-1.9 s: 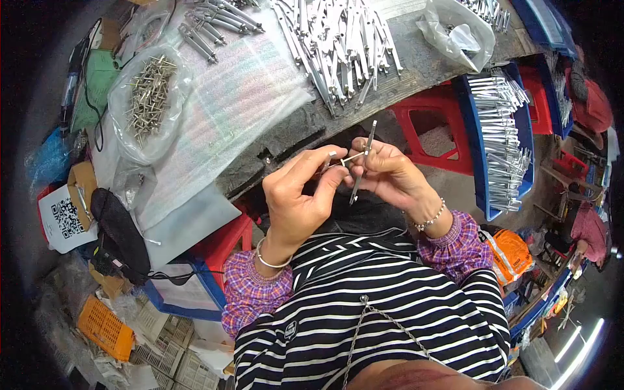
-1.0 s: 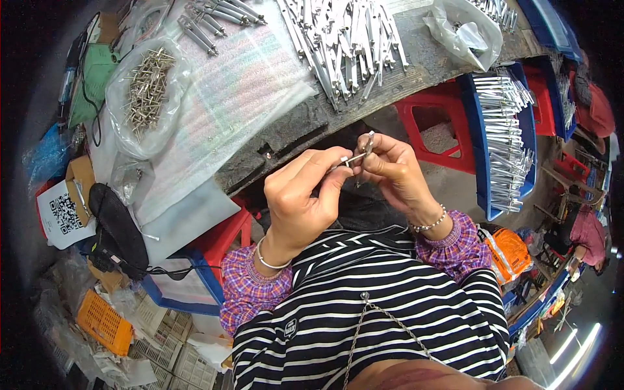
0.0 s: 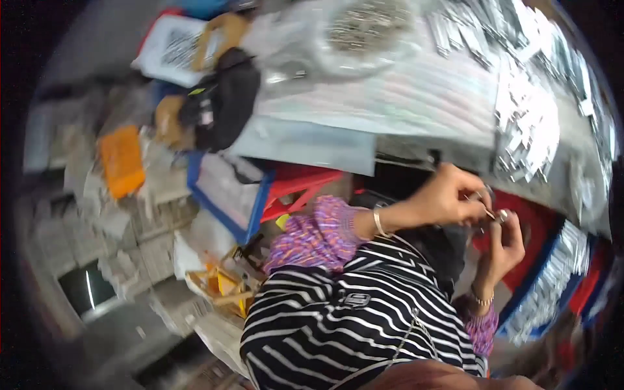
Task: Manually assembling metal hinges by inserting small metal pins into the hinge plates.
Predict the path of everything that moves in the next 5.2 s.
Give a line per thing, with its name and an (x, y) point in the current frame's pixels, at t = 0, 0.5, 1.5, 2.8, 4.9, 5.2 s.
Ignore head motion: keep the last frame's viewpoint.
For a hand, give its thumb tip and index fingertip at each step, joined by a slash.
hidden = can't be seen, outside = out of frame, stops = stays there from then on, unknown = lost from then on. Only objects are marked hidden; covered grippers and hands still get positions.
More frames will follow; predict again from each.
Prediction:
silver metal hinge plate: (503, 215) (496, 197) (479, 189) (483, 207) (474, 208) (474, 206)
thin metal hinge pin: (490, 214) hidden hidden (477, 212) (469, 210) (469, 209)
left hand: (482, 210)/(485, 210) (466, 209)/(469, 200) (445, 209)/(448, 200) (468, 202)/(471, 193) (465, 208)/(468, 199) (466, 208)/(469, 198)
right hand: (494, 219)/(497, 213) (490, 207)/(488, 199) (472, 204)/(469, 196) (477, 217)/(483, 204) (469, 218)/(475, 209) (468, 216)/(473, 208)

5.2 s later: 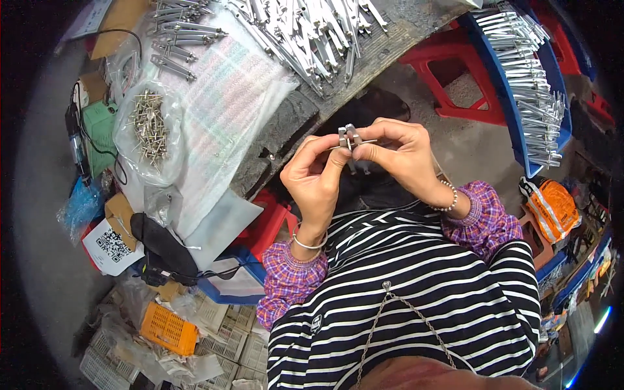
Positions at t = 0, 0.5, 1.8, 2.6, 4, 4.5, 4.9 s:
silver metal hinge plate: (353, 136) (354, 138) (344, 139) (343, 136) (333, 133) (336, 129) (358, 110)
silver metal hinge plate: (343, 137) (345, 138) (331, 135) (329, 133) (327, 137) (331, 133) (353, 112)
thin metal hinge pin: (352, 144) (351, 144) (340, 138) (339, 137) (332, 129) (339, 125) (357, 108)
left hand: (348, 148)/(341, 137) (348, 148)/(342, 136) (346, 147)/(333, 131) (340, 140)/(336, 143) (334, 136)/(322, 137) (340, 134)/(331, 135) (332, 130)/(331, 121)
right hand: (358, 152)/(354, 139) (359, 152)/(360, 140) (357, 165)/(355, 154) (354, 167)/(351, 156) (351, 157)/(337, 141) (358, 155)/(342, 137) (389, 135)/(372, 122)

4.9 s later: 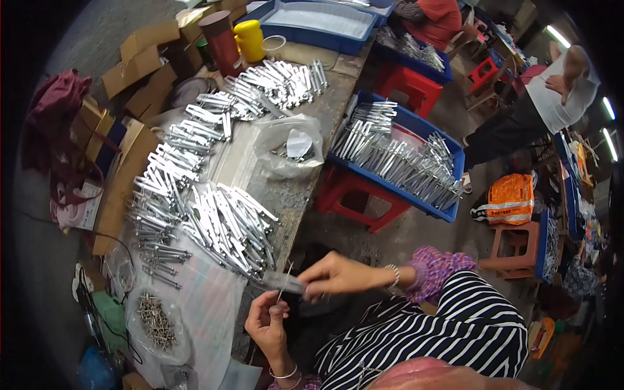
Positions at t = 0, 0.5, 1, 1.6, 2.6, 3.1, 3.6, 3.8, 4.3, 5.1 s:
silver metal hinge plate: (286, 283) (328, 67) hidden hidden hidden hidden hidden hidden hidden hidden
silver metal hinge plate: (284, 286) (325, 68) hidden hidden hidden hidden hidden hidden hidden hidden
silver metal hinge plate with holes: hidden hidden hidden hidden hidden outside (188, 356) (249, 336) (274, 321) (255, 310)
left hand: (277, 302)/(275, 296) (271, 307)/(272, 303) (271, 305)/(272, 299) (223, 333)/(218, 326) (140, 387)/outside (127, 388)/outside (180, 358)/(166, 339) (243, 336)/(228, 317) (184, 373)/(179, 371) (182, 378)/(181, 380)
right hand: (311, 288)/(299, 286) (324, 73)/(321, 70) (337, 75)/(337, 73) (336, 60)/(331, 57) (319, 301)/(297, 310) (317, 302)/(294, 311) (261, 334)/(255, 333) (253, 338)/(255, 343) (280, 324)/(279, 328) (262, 319)/(262, 319)

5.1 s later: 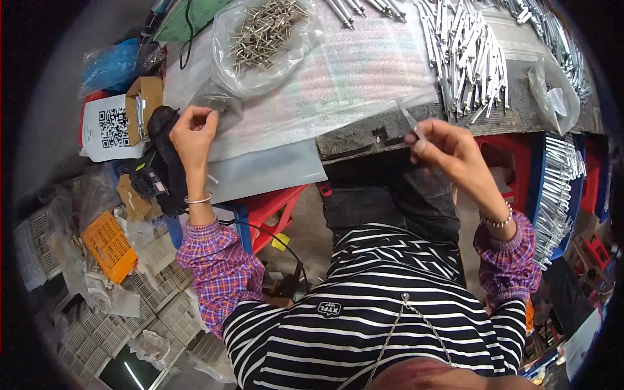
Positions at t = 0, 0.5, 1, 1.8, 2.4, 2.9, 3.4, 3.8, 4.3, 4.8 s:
silver metal hinge plate with holes: (416, 132) (316, 111) (316, 114) (382, 129) (382, 135) (399, 140) (455, 144) (449, 154) stops
small metal fitting: hidden (247, 124) hidden hidden hidden hidden hidden (411, 148) (418, 154) (422, 163)
left hand: (213, 112)/(209, 113) (245, 127)/(242, 116) (248, 122)/(243, 113) outside/(506, 371) (523, 289)/(531, 281) (530, 340)/(531, 323) (422, 167)/(431, 160) (409, 150)/(411, 139) (416, 156)/(418, 144) (416, 165)/(419, 154)
right hand: (414, 146)/(408, 145) (334, 113)/(332, 107) (345, 117)/(334, 107) (385, 145)/(378, 133) (389, 150)/(382, 138) (403, 149)/(395, 137) (444, 151)/(435, 152) (442, 153)/(431, 152) (443, 152)/(432, 150) (433, 161)/(424, 155)

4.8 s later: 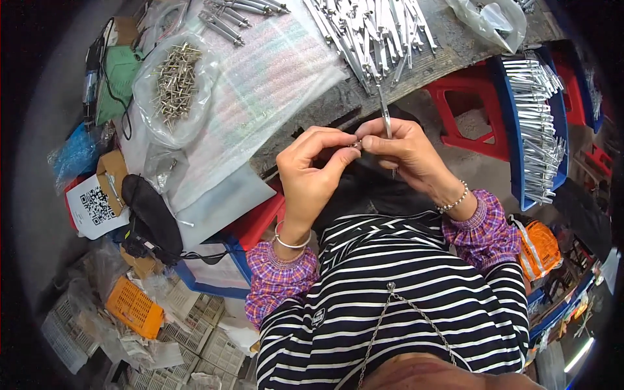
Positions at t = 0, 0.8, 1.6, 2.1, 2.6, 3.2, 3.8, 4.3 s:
silver metal hinge plate with holes: (388, 127) (385, 130) (366, 145) (365, 186) (366, 191) (365, 177) (362, 180) (360, 184)
small metal fitting: (357, 145) (360, 154) (346, 148) (363, 180) (365, 188) (363, 174) (358, 178) (357, 181)
left hand: (351, 150)/(349, 138) (353, 157)/(354, 147) (346, 147)/(349, 144) (357, 177)/(363, 171) (358, 188)/(363, 179) (352, 178)/(358, 171) stops
right hand: (367, 139)/(359, 136) (364, 150)/(358, 136) (377, 160)/(363, 139) (391, 193)/(381, 175) (388, 196)/(383, 180) (392, 185)/(383, 167) (388, 186)/(380, 168) (385, 189)/(377, 173)

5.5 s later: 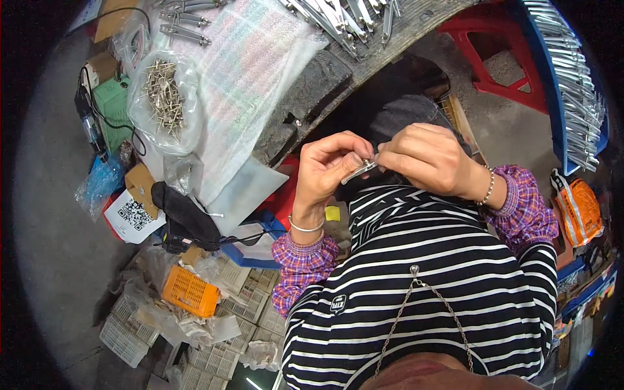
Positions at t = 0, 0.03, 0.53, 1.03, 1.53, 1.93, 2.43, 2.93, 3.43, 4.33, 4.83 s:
silver metal hinge plate with holes: (368, 167) (367, 167) (365, 169) (362, 157) (363, 159) (368, 149) (348, 158) (316, 168) (315, 160) (320, 166) (324, 170)
small metal fitting: (368, 163) (367, 163) (364, 165) (364, 152) (367, 156) hidden hidden hidden hidden (308, 164) (317, 170)
left hand: (363, 157)/(364, 154) (363, 157)/(364, 154) (358, 162)/(363, 158) (363, 161)/(360, 147) (367, 161)/(363, 149) (369, 152)/(369, 143) (344, 161)/(346, 152) (309, 165)/(307, 159) (305, 156)/(305, 151) (310, 163)/(308, 150) (322, 166)/(314, 158)
right hand: (398, 166)/(386, 154) (397, 168)/(386, 155) (393, 172)/(385, 158) (385, 159)/(384, 148) (385, 161)/(385, 150) (386, 152)/(384, 141) (364, 164)/(361, 146) (167, 91)/(151, 99) (157, 91)/(153, 95) (349, 178)/(332, 160) (347, 184)/(340, 168)

